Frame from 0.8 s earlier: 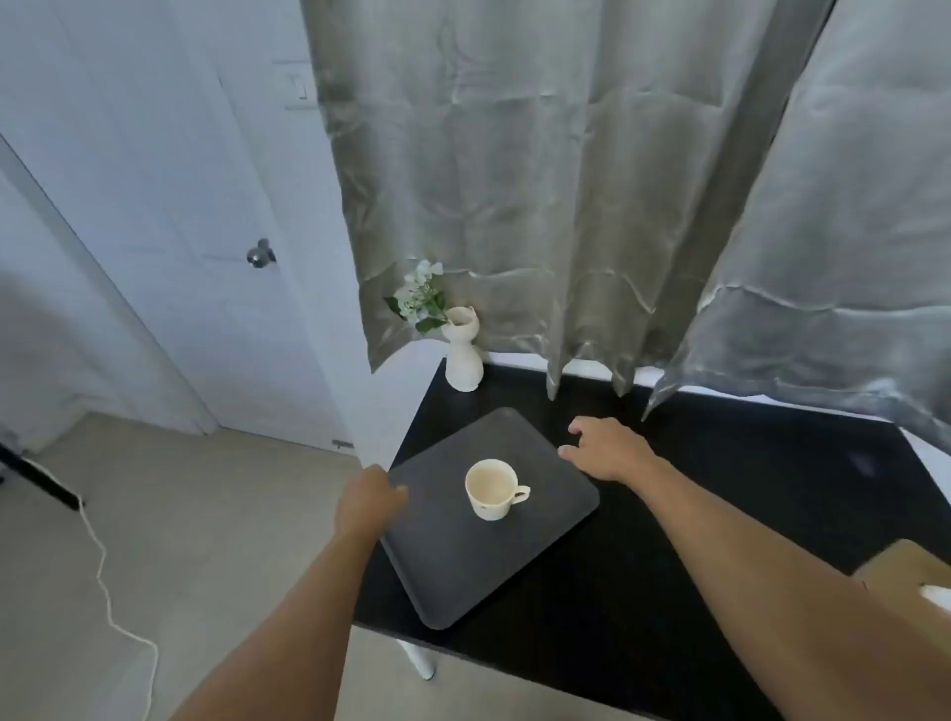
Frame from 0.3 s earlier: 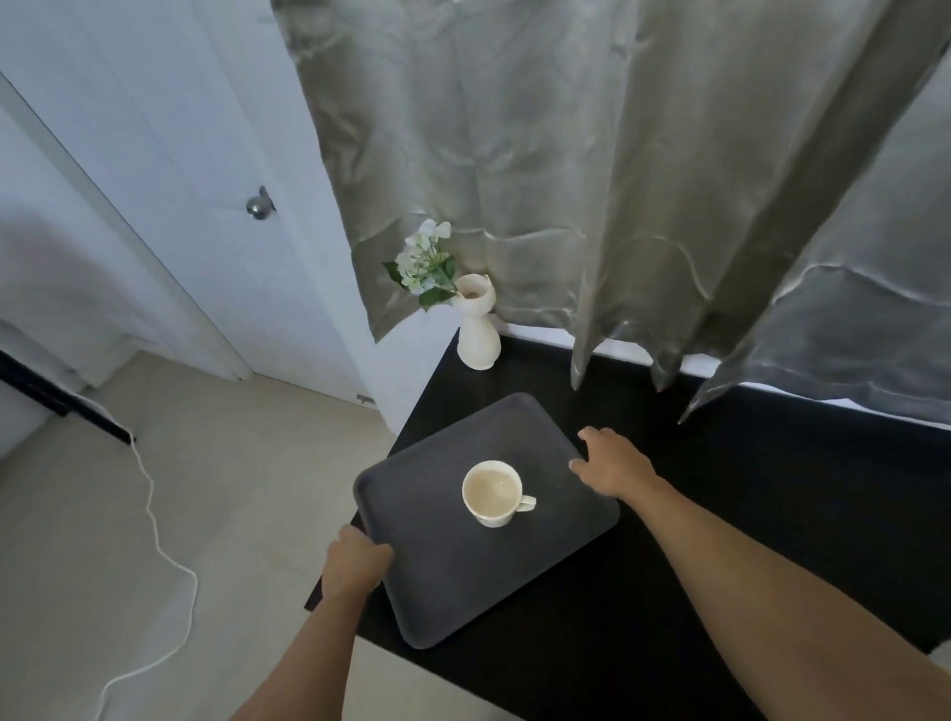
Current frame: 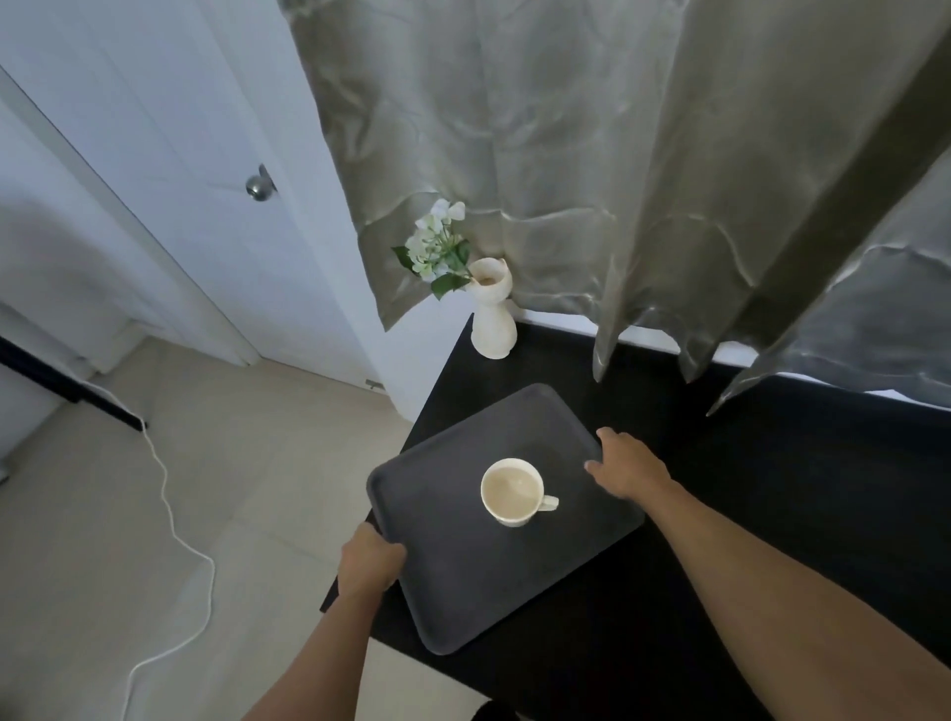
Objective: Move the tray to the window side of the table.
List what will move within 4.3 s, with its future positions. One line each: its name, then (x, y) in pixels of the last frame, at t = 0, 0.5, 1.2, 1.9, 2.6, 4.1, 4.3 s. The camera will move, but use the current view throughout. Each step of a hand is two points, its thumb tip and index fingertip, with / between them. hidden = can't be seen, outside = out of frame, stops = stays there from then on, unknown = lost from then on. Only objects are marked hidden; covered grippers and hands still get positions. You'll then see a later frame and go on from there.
dark gray rectangular tray: (505, 514) (492, 512) (585, 498) (639, 460) (646, 427) (640, 414) (640, 414)
cream cup with handle: (513, 492) (513, 493) (597, 484) (648, 452) (657, 423) (653, 407) (653, 407)
left hand: (395, 558)/(390, 552) (403, 579)/(387, 571) (463, 507)/(473, 502) (512, 443)/(518, 442) (530, 407)/(533, 408) (576, 402)/(571, 390) (634, 428)/(633, 418)
right hand: (586, 463)/(600, 434) (614, 486)/(613, 478) (719, 534)/(715, 534) (764, 529)/(765, 525) (767, 500)/(764, 494) (779, 480)/(816, 449) (828, 495)/(877, 469)

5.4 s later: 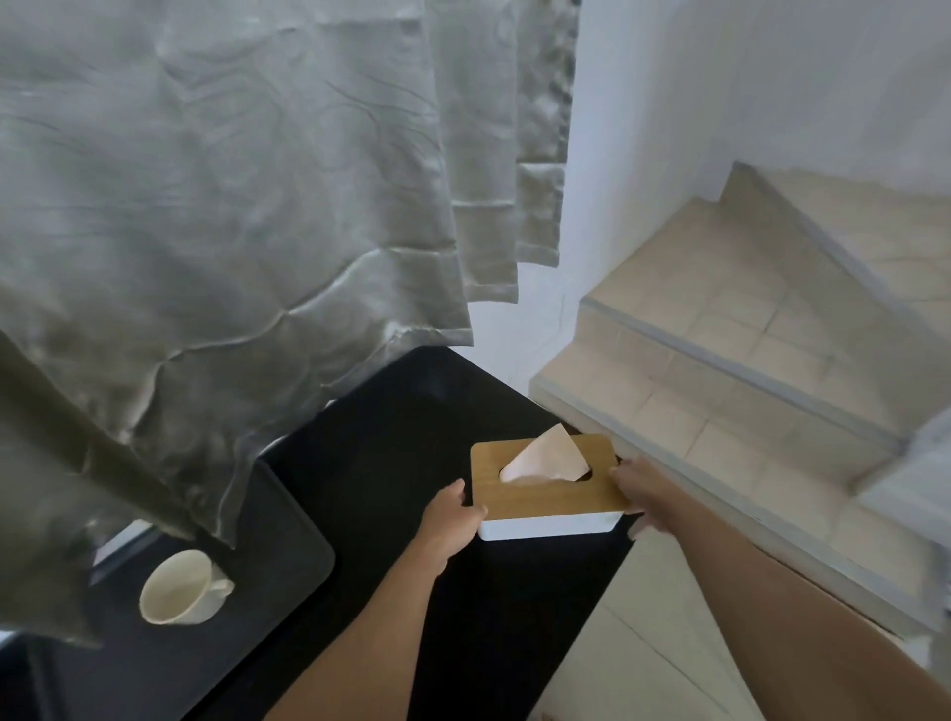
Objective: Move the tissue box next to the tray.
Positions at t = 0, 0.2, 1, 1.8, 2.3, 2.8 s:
white tissue box with wooden lid: (547, 486) (539, 484) (343, 427) (311, 417) (302, 406) (292, 404)
left hand: (483, 514)/(466, 488) (485, 528)/(499, 505) (329, 482)/(309, 472) (297, 469)/(294, 455) (293, 458)/(288, 445) (286, 458)/(279, 446)
right hand: (612, 474)/(621, 467) (606, 477)/(607, 461) (412, 399)/(414, 389) (388, 393)/(387, 386) (377, 380)/(375, 372) (369, 380)/(368, 359)

